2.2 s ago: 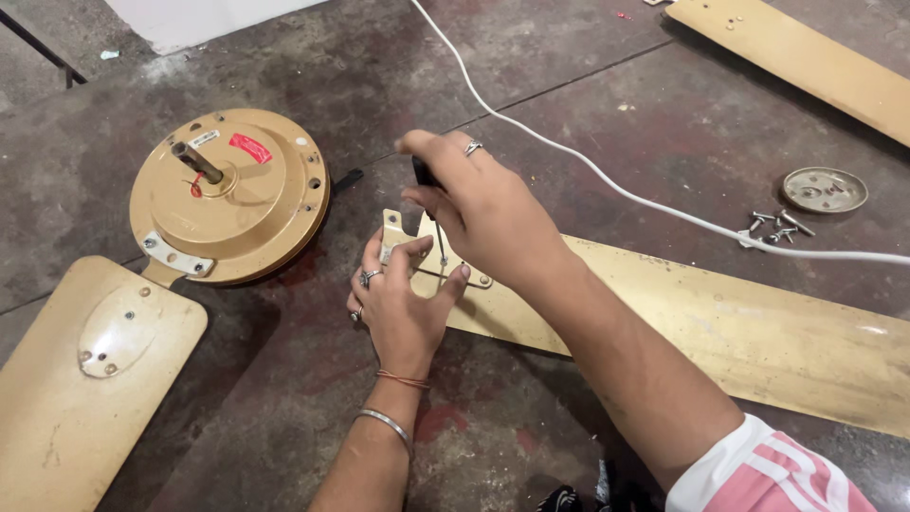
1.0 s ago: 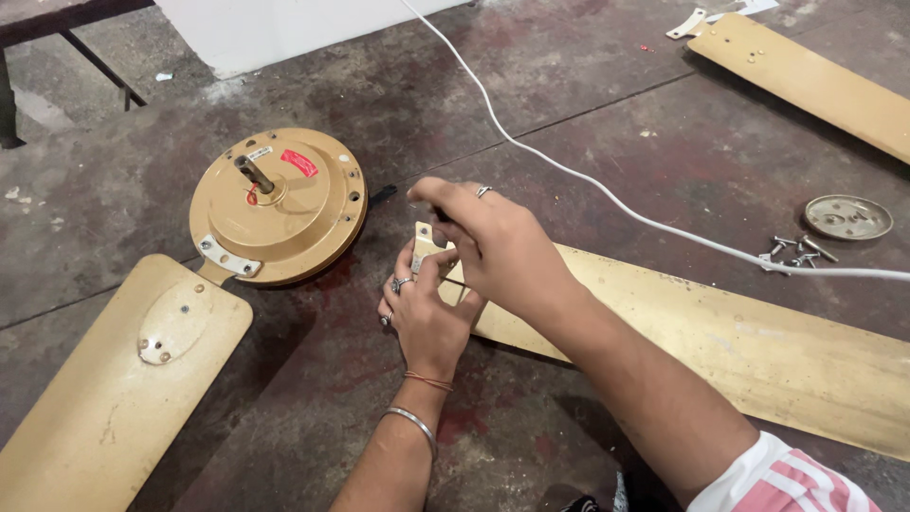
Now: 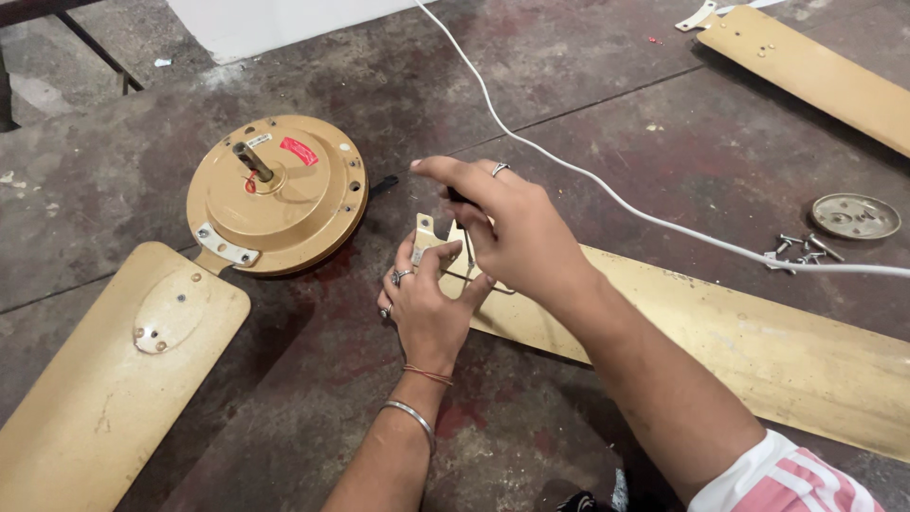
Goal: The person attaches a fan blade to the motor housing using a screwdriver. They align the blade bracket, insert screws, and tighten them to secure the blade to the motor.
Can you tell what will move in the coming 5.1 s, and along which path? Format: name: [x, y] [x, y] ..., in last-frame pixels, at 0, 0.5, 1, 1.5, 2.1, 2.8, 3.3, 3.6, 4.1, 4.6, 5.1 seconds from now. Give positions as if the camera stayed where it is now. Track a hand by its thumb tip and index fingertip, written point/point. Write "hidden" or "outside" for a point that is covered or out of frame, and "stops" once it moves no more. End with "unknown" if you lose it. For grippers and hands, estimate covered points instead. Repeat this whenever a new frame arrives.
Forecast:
left hand: [494, 279]/[456, 249] [495, 278]/[455, 250] [488, 279]/[453, 248] [492, 277]/[454, 249] [493, 277]/[453, 249] [493, 276]/[455, 249] [493, 278]/[457, 250] [474, 275]/[466, 261] [472, 265]/[467, 262] [472, 266]/[463, 262] [507, 280]/[454, 225]
right hand: [464, 208]/[423, 157] [453, 198]/[434, 147] [448, 203]/[444, 165] [445, 190]/[440, 125] [461, 180]/[442, 143] [466, 174]/[467, 144] [438, 211]/[434, 161] [468, 212]/[436, 171] [465, 212]/[441, 171] [482, 213]/[442, 190] [470, 221]/[441, 188]

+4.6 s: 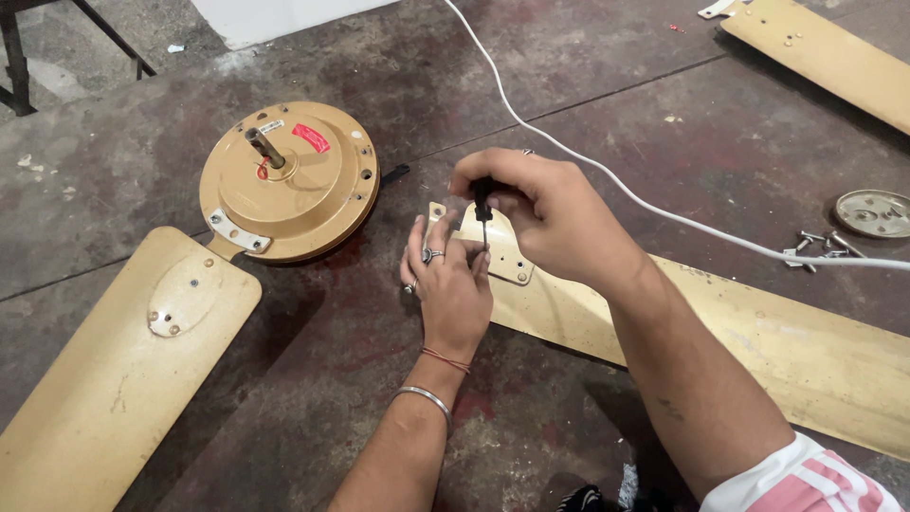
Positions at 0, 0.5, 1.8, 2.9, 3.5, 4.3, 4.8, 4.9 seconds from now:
black-handled screwdriver: [483, 210] [484, 207] [487, 201] [488, 202] [477, 213] [473, 216] [495, 194] [496, 193]
left hand: [487, 257]/[478, 253] [522, 273]/[471, 215] [526, 277]/[470, 220] [524, 275]/[467, 220] stops
right hand: [501, 203]/[461, 177] [488, 210]/[460, 176] [497, 193]/[467, 162] [493, 197]/[466, 159] [478, 218]/[448, 178] [471, 211]/[438, 173] [474, 178]/[496, 132] [478, 177]/[500, 116]

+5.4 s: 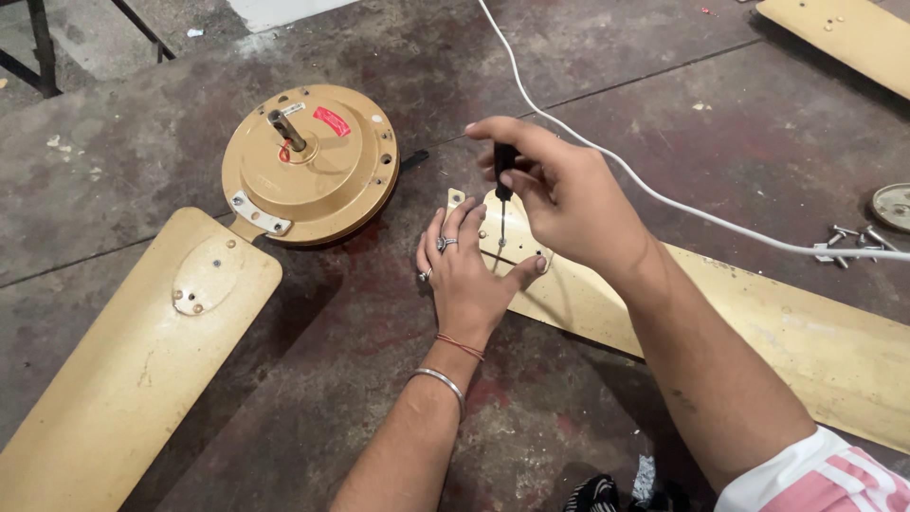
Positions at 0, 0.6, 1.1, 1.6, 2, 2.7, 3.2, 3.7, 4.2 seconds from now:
black-handled screwdriver: [503, 186] [512, 182] [511, 184] [549, 248] [587, 223] [579, 222] [589, 215] [610, 252] [611, 220]
gold fan blade with bracket: [700, 311] [702, 316] [711, 323] [713, 321] [721, 322] [692, 315] [702, 319] [669, 312] [709, 310]
left hand: [547, 266]/[484, 209] [544, 266]/[486, 214] [506, 256]/[501, 235] [508, 248]/[505, 244] [505, 246]/[499, 242] [495, 258]/[492, 242] [486, 236]/[467, 227] [459, 240]/[428, 220] [489, 229]/[438, 212]
right hand: [514, 179]/[475, 130] [502, 172]/[509, 120] [487, 184]/[498, 124] [556, 259]/[543, 233] [546, 257]/[545, 234] [535, 259]/[535, 234] [547, 259]/[543, 237] [551, 246]/[560, 229] [527, 249]/[574, 221]

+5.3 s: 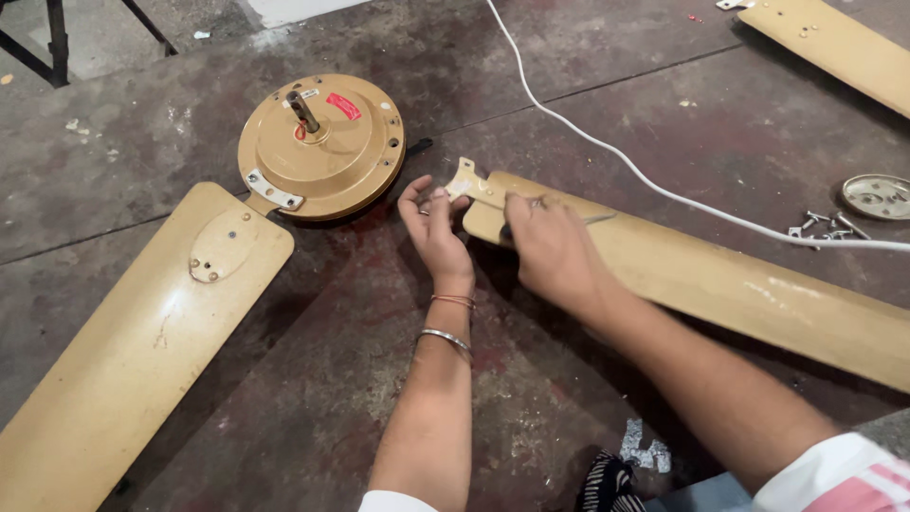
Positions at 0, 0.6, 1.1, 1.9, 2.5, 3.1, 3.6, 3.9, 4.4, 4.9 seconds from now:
black-handled screwdriver: [552, 228] [537, 166] [545, 168] [540, 166] [531, 171] [521, 179] [541, 159] [533, 162] [528, 171] [544, 162]
gold fan blade with bracket: [682, 274] [695, 239] [696, 223] [697, 233] [693, 233] [688, 243] [679, 212] [685, 232] [718, 240] [701, 231]
left hand: [440, 190]/[430, 175] [528, 194]/[515, 171] [518, 194]/[512, 176] [503, 187]/[513, 176] [521, 197]/[500, 180] [524, 198]/[495, 183] [513, 199]/[488, 179] [517, 194]/[495, 173] [513, 193]/[493, 176] [531, 197]/[502, 171]
right hand: [529, 239]/[519, 213] [543, 190]/[533, 170] [556, 203]/[543, 179] [546, 210]/[544, 187] [549, 209]/[546, 192] [547, 216]/[535, 196] [557, 205]/[551, 186] [546, 208]/[530, 183] [556, 211]/[539, 193] [556, 203]/[540, 184]

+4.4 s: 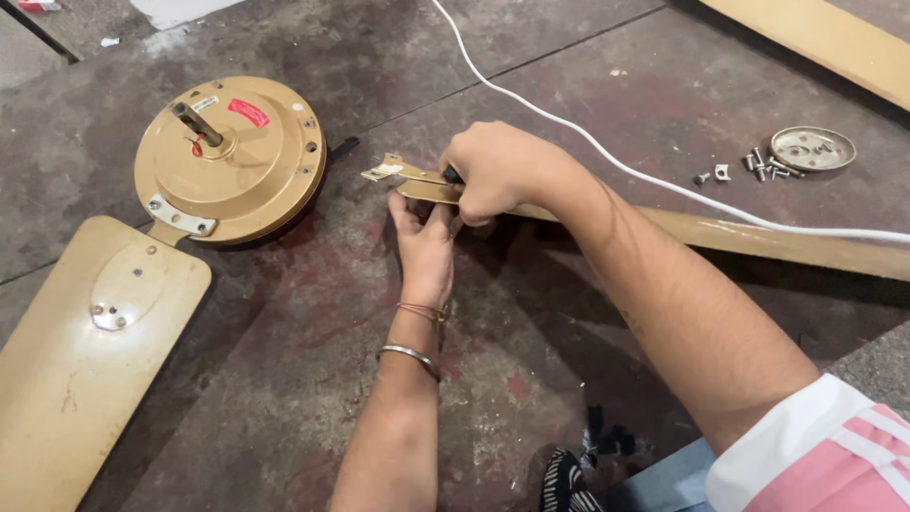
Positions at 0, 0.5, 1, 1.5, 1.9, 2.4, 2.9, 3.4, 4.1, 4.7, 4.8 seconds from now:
black-handled screwdriver: [454, 174] [471, 163] [476, 160] [467, 165] [465, 167] [463, 173] [467, 172] [466, 180] [463, 177] stops
gold fan blade with bracket: [654, 226] [636, 218] [604, 212] [642, 223] [643, 225] [630, 226] [616, 217] [610, 224] stops
oval gold cover plate: [422, 206] [441, 194] [444, 191] [440, 195] [442, 195] [435, 202] [444, 206] [438, 204] stops
left hand: [446, 196]/[424, 179] [465, 198]/[432, 173] [343, 229]/[278, 223] [285, 235]/[225, 245] [450, 210]/[438, 187] [461, 203]/[442, 180] [439, 207]/[450, 194] [453, 209]/[444, 185] stops
right hand: [487, 214]/[470, 196] [487, 205]/[470, 185] [486, 199]/[468, 181] [477, 199]/[464, 185] [477, 199]/[461, 184] [480, 212]/[458, 193] [480, 213]/[473, 196] [477, 221]/[482, 197] [477, 218]/[471, 200] [476, 220]/[451, 194] [476, 216]/[458, 191]

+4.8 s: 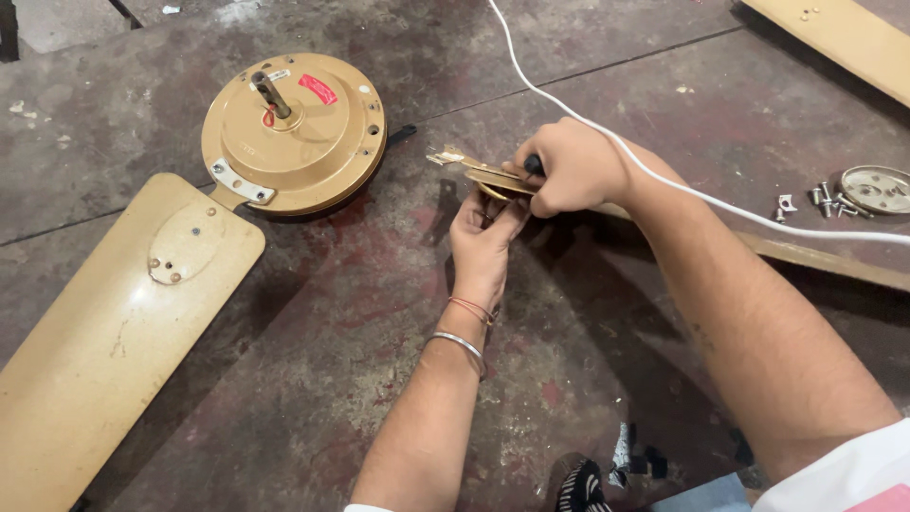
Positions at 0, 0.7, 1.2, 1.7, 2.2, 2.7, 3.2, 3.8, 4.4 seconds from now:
black-handled screwdriver: [535, 164] [540, 167] [537, 167] [534, 170] [538, 165] [541, 168] [547, 170] [544, 181] [524, 211]
gold fan blade with bracket: [682, 230] [687, 228] [686, 233] [683, 234] [684, 228] [690, 222] [678, 223] [671, 230] [714, 271]
oval gold cover plate: [498, 193] [501, 195] [500, 196] [515, 209] [506, 202] [513, 205] [506, 204] hidden hidden
left hand: [518, 202]/[505, 173] [525, 203]/[514, 178] [516, 203]/[509, 180] [487, 189]/[514, 174] [468, 180]/[519, 170] [503, 200]/[508, 182] [532, 213]/[494, 184] [519, 214]/[503, 189] [503, 217]/[506, 201]
right hand: [543, 208]/[526, 181] [544, 210]/[543, 187] [549, 214]/[526, 185] [544, 215]/[530, 193] [547, 212]/[530, 183] [547, 217]/[526, 189] [555, 219]/[557, 196] [540, 240]/[566, 197] [526, 256]/[519, 212]

